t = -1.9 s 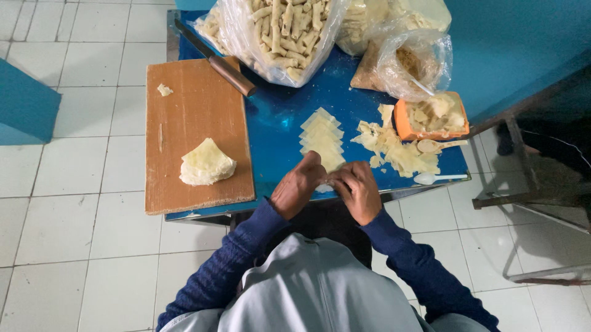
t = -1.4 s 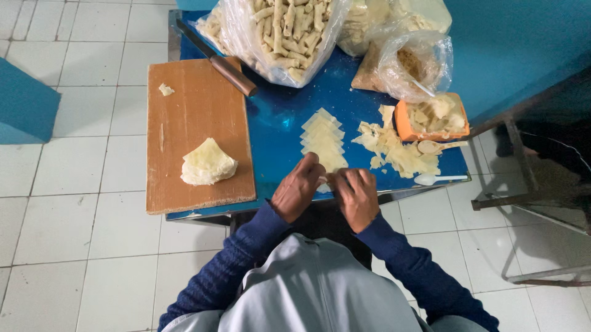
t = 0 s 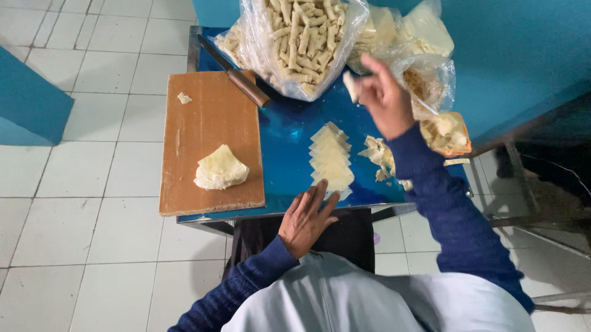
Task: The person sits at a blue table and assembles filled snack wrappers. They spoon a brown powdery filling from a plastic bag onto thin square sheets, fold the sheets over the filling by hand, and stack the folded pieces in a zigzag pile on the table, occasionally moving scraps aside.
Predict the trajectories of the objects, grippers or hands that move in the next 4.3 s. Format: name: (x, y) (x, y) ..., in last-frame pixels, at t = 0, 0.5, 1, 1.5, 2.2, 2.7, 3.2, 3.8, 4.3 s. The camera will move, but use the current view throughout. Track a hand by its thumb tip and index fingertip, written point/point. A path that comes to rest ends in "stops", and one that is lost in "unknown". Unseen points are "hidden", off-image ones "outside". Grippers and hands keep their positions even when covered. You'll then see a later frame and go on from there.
white plastic filling spoon: (427, 106) (425, 101) (423, 98) (421, 96) (422, 91) (414, 128) (345, 190) (352, 187) (420, 100)
left hand: (335, 219)/(336, 192) (332, 222)/(338, 195) (315, 198)/(308, 180) (315, 189)/(311, 185) (314, 188)/(313, 186) (314, 191)/(312, 182) (315, 193)/(310, 179) (314, 192)/(314, 187) (318, 200)/(323, 188)
right hand: (356, 87)/(365, 55) (431, 72)/(425, 78) (434, 94)/(436, 98) (420, 104)/(427, 99) (431, 92)/(431, 92) (431, 140)/(429, 133) (364, 198)/(364, 195) (377, 198)/(371, 191) (409, 120)/(410, 112)

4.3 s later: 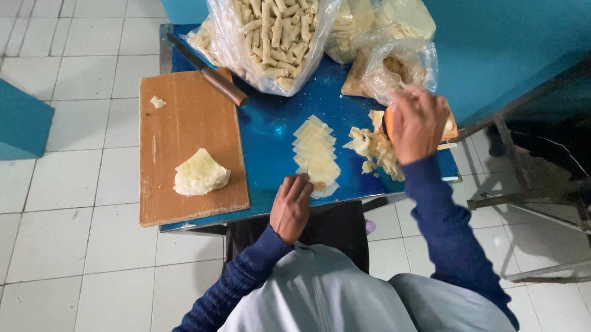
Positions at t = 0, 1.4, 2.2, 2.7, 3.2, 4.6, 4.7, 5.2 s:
left hand: (307, 197)/(311, 184) (316, 194)/(316, 184) (314, 184)/(314, 182) (313, 179)/(314, 179) stops
right hand: (394, 109)/(395, 100) (332, 182)/(329, 179) (332, 181)/(323, 176) (334, 183)/(326, 175) (333, 182)/(327, 170) (326, 178)/(323, 173) (326, 177)/(322, 174) (324, 186)/(322, 176)

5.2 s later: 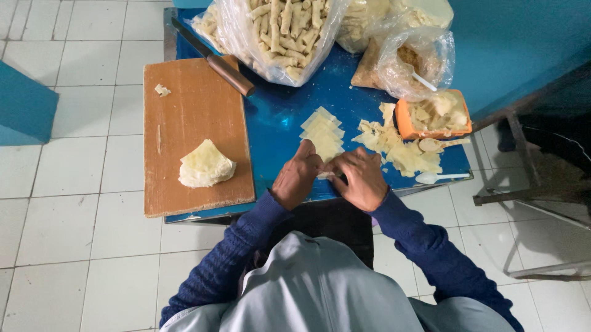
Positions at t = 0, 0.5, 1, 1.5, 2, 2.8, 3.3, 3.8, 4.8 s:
left hand: (317, 169)/(319, 168) (314, 175)/(320, 170) (315, 175)/(316, 163) (310, 175)/(311, 160) (303, 170)/(309, 161) (320, 180)/(319, 172) (317, 181)/(318, 173) (321, 185)/(320, 173) (309, 168)/(307, 168)
right hand: (330, 180)/(328, 169) (326, 172)/(332, 169) (327, 171)/(332, 168) (327, 171)/(332, 169) (330, 178)/(334, 170) (335, 174)/(331, 169) (348, 175)/(350, 168) (341, 180)/(339, 165) (330, 177)/(330, 172)

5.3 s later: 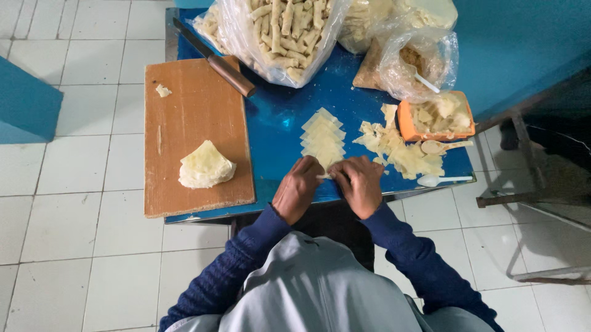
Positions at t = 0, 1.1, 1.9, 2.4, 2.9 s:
thin square wrapper sheet: (324, 175) (325, 171) (327, 173) (329, 173) (346, 179)
left hand: (320, 183)/(321, 173) (319, 163)/(319, 162) (304, 191)/(322, 172) (303, 197)/(316, 177) (302, 196)/(314, 173)
right hand: (333, 172)/(332, 169) (330, 175)/(329, 166) (332, 171)/(330, 166) (333, 168)/(332, 165) (356, 180)/(356, 177)

